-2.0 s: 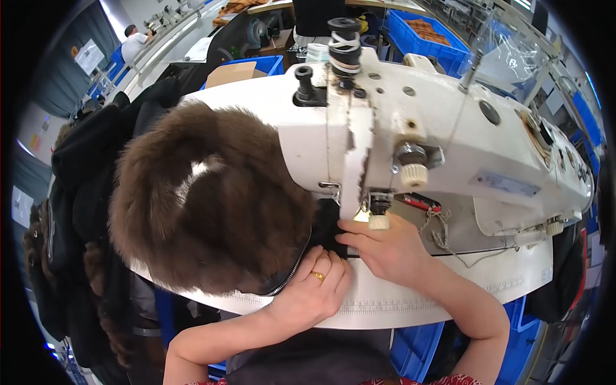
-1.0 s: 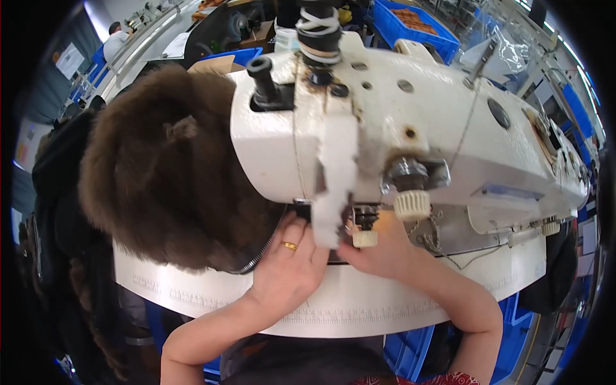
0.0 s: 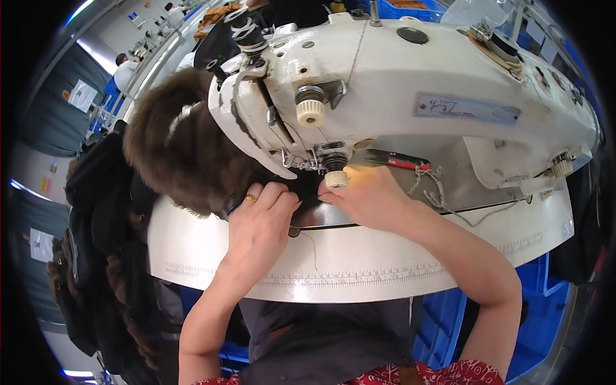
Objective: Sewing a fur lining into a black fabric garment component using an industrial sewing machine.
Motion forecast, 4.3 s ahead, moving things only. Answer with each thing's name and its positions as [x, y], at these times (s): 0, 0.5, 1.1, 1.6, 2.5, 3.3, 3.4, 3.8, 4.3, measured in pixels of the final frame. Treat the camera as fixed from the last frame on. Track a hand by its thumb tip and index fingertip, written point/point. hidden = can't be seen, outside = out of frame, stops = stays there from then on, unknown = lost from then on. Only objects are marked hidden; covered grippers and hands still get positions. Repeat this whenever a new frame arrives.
brown fur bag with black zippered lining: [197, 154] [200, 180] [206, 184] [228, 200] [243, 257] [227, 265] [228, 263] [239, 253] [244, 254]
left hand: [293, 207]/[293, 202] [298, 217]/[292, 211] [312, 230]/[317, 217] [327, 283]/[333, 263] [315, 233]/[310, 216] [297, 218]/[297, 211] [299, 223]/[303, 210] [308, 224]/[309, 209] [318, 226]/[313, 212]
right hand: [325, 199]/[327, 192] [341, 204]/[336, 192] [346, 234]/[327, 224] [353, 233]/[326, 222] [359, 245]/[332, 228] [358, 229]/[352, 224] [359, 230]/[355, 226] [364, 218]/[364, 214] [358, 229]/[353, 224]

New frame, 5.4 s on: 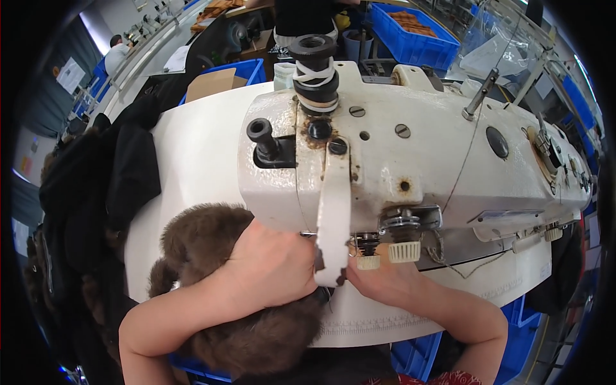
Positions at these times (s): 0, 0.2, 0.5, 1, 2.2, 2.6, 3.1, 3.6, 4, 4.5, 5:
brown fur bag with black zippered lining: [241, 294] [242, 292] [241, 295] [213, 297] [219, 274] [209, 296] [175, 320] [158, 282] [159, 265] [163, 270] [156, 267]
left hand: [320, 263]/[308, 254] [319, 264]/[312, 246] [324, 257]/[316, 238] [285, 277]/[278, 274] unknown
right hand: [356, 272]/[360, 268] [354, 269]/[358, 263] [352, 265]/[355, 259] [343, 259]/[338, 234] [290, 238]/[286, 224] [299, 270]/[295, 251] [250, 352]/[234, 345] [240, 317]/[234, 297] [216, 322]/[195, 297] [211, 257]/[200, 248] [205, 274]/[205, 272]

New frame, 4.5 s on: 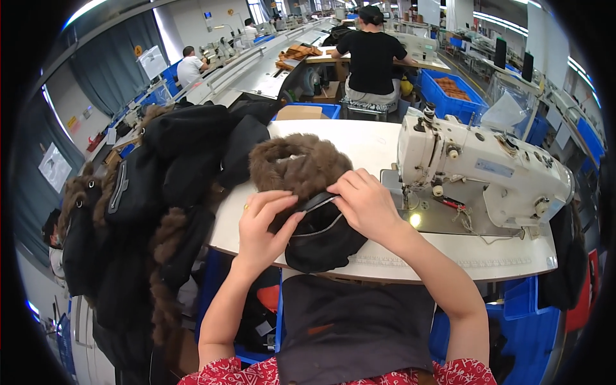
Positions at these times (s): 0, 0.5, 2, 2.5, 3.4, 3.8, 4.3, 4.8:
brown fur bag with black zippered lining: [308, 197] [300, 196] [323, 193] [314, 191] [304, 193] [306, 192] [308, 198] [318, 200]
left hand: [304, 219]/[302, 205] [305, 250]/[309, 217] [306, 231]/[304, 226] [296, 238]/[308, 240] outside/[482, 289] [311, 220]/[307, 221] [265, 206]/[284, 206] [277, 214]/[290, 226]
right hand: [339, 201]/[337, 191] [328, 214]/[335, 208] [317, 202]/[314, 185] [315, 223]/[309, 207] [350, 212]/[350, 198] [335, 205]/[339, 194] [312, 218]/[315, 204] [311, 222]/[314, 221]

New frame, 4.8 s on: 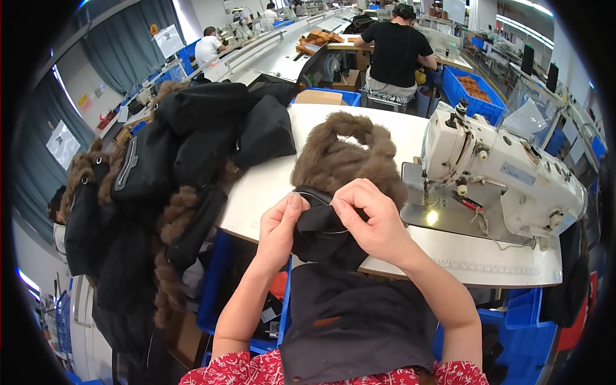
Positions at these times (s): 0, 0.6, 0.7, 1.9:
left hand: [297, 199]/[309, 213] [313, 198]/[320, 183] [318, 199]/[328, 185] [309, 199]/[312, 176]
right hand: [333, 211]/[336, 210] [328, 216]/[337, 191] [327, 213]/[336, 188] [326, 216]/[333, 188]

